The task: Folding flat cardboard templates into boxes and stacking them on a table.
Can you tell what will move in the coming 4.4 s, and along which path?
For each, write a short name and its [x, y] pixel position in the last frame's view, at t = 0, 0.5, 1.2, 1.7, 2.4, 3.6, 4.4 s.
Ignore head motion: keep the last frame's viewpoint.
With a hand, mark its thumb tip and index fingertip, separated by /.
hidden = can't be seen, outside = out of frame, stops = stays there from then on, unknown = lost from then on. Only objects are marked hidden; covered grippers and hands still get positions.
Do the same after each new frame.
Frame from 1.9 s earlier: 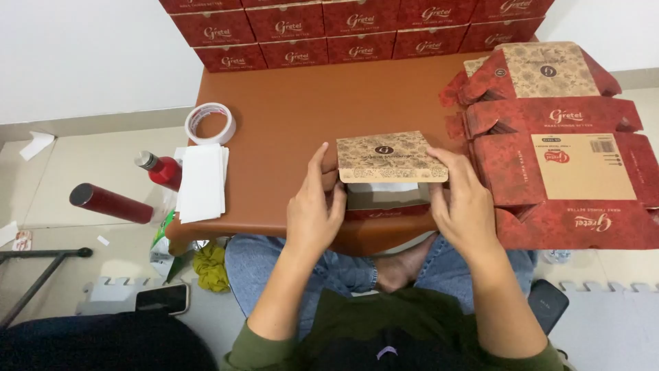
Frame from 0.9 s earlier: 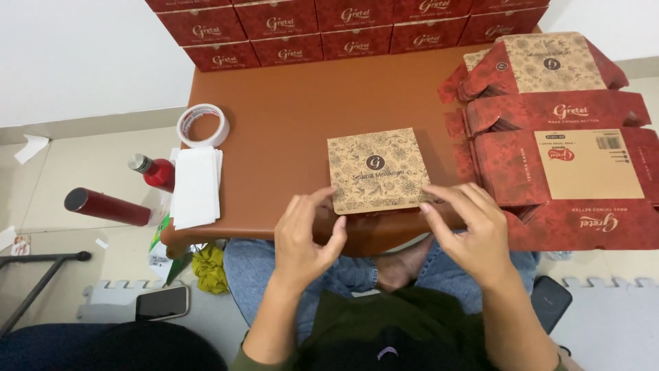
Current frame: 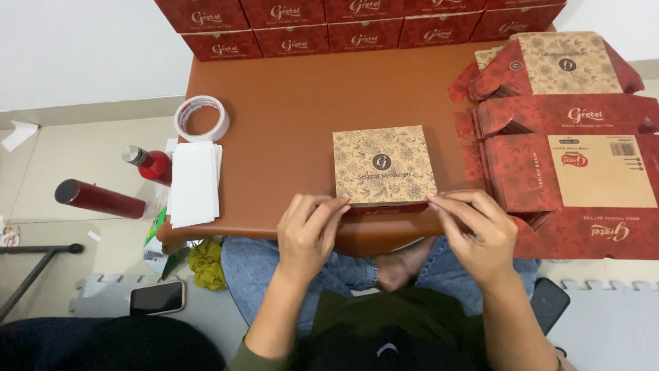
assembled red and tan box: [383, 168] [383, 168] [342, 143] outside outside outside outside
left hand: [346, 203]/[347, 199] [345, 204]/[342, 204] [317, 192]/[297, 163] [121, 19]/outside outside [345, 154]/[334, 106] [388, 205]/[376, 166]
right hand: [436, 199]/[431, 203] [438, 203]/[432, 205] [385, 196]/[391, 164] [189, 13]/outside outside [347, 125]/[333, 87] [405, 206]/[421, 167]

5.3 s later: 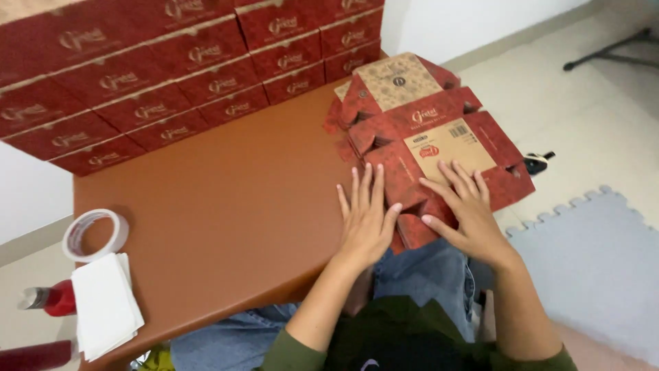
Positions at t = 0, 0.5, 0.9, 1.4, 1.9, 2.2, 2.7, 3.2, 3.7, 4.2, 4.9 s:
red and tan cardboard box template: [435, 139] [435, 139] [435, 139] [435, 139] [435, 139] [429, 144] [429, 138] [376, 119] [292, 208] [274, 190] [280, 188]
left hand: [398, 206]/[380, 167] [401, 205]/[381, 166] [404, 207]/[382, 165] [409, 213]/[384, 167] [406, 216]/[385, 172] [415, 224]/[387, 173] [418, 226]/[377, 173] [373, 253]/[321, 240] [262, 324]/[266, 300] [235, 264]/[221, 261] [213, 264]/[210, 262]
right hand: [422, 220]/[421, 181] [427, 245]/[418, 209] [429, 247]/[418, 209] [432, 249]/[421, 213] [437, 252]/[424, 217] [439, 221]/[431, 213] [505, 175]/[488, 153] [448, 166]/[465, 141] [344, 281]/[372, 230] [249, 302]/[236, 257] [286, 263]/[296, 214]

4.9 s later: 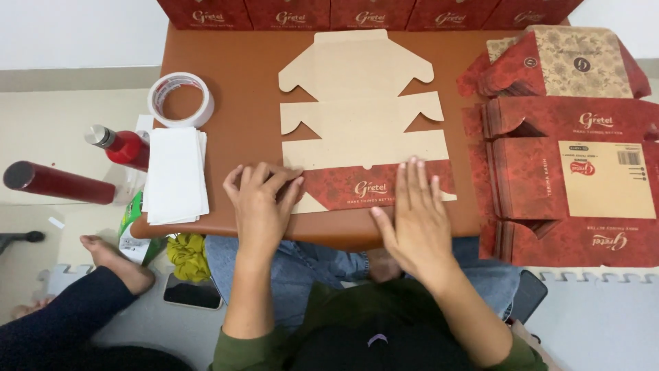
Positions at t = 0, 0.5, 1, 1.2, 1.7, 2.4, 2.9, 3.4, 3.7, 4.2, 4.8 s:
red and tan cardboard box template: [362, 129] [367, 128] [374, 135] [372, 163] [377, 176] [365, 178] [362, 175] [360, 159] [355, 162] stops
left hand: [304, 180]/[302, 177] [300, 178]/[302, 167] [336, 218]/[327, 170] [310, 251]/[326, 212] [304, 190]/[288, 198] [292, 177]/[284, 158] [304, 181]/[291, 161] [312, 188]/[303, 158] [321, 156]/[309, 128] [373, 186]/[372, 151] [373, 185]/[372, 150]
right hand: [372, 210]/[402, 166] [327, 216]/[335, 168] [391, 216]/[418, 164] [410, 253]/[419, 199] [460, 186]/[497, 162] [308, 202]/[312, 161] [407, 200]/[417, 161] [408, 198]/[419, 165] [373, 236]/[374, 217] [375, 223]/[406, 174] [379, 167]/[402, 135]

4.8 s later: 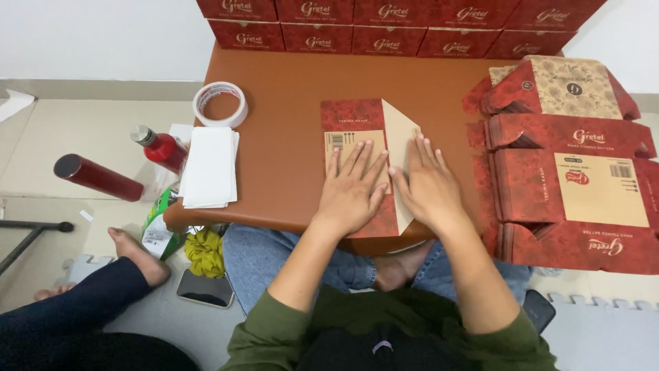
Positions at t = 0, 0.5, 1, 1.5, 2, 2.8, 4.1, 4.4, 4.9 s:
red and tan cardboard box template: [369, 166] [371, 166] [371, 161] [380, 160] [358, 169] [343, 172] [342, 168] [349, 151] [372, 129]
left hand: [385, 186]/[385, 155] [386, 188]/[394, 160] [403, 209]/[400, 186] [338, 170]/[347, 151] [327, 185]/[312, 156] [305, 172]/[309, 149] [304, 168]/[308, 145] [314, 176]/[314, 152] [376, 207]/[384, 189]
right hand: [391, 169]/[413, 142] [404, 202]/[418, 173] [425, 177]/[416, 163] [437, 180]/[430, 171] [399, 177]/[418, 125] [341, 111]/[357, 84] [323, 204]/[338, 132] [387, 185]/[383, 166] [404, 94]/[424, 81]

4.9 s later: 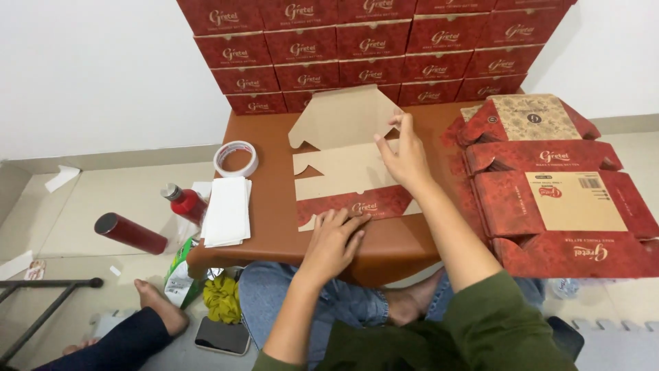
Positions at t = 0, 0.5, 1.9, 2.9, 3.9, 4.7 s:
red and tan cardboard box template: [352, 168] [368, 167] [367, 182] [355, 184] stops
left hand: [362, 235]/[368, 219] [346, 218]/[343, 196] [387, 237]/[379, 200] [389, 239]/[382, 207] stops
right hand: [377, 138]/[392, 127] [424, 210]/[407, 197] [419, 243]/[423, 225] [407, 239]/[394, 214] [385, 184]/[382, 162] [378, 155]/[393, 139]

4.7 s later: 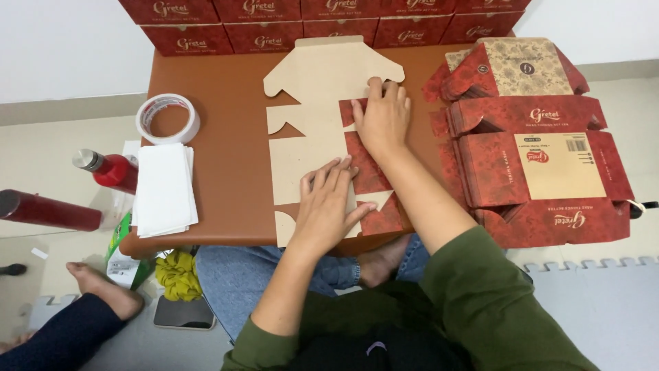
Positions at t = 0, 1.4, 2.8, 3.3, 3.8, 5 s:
red and tan cardboard box template: [329, 144] [330, 150] [333, 143] [346, 140] stops
left hand: [376, 208]/[356, 170] [377, 214]/[358, 179] [308, 213]/[271, 182] [334, 213]/[324, 174] [326, 174]/[323, 154] [320, 122]/[309, 118]
right hand: [355, 106]/[372, 86] [382, 208]/[383, 171] [342, 219]/[355, 168] [346, 222]/[358, 164] [345, 222]/[339, 181] [344, 222]/[340, 182]

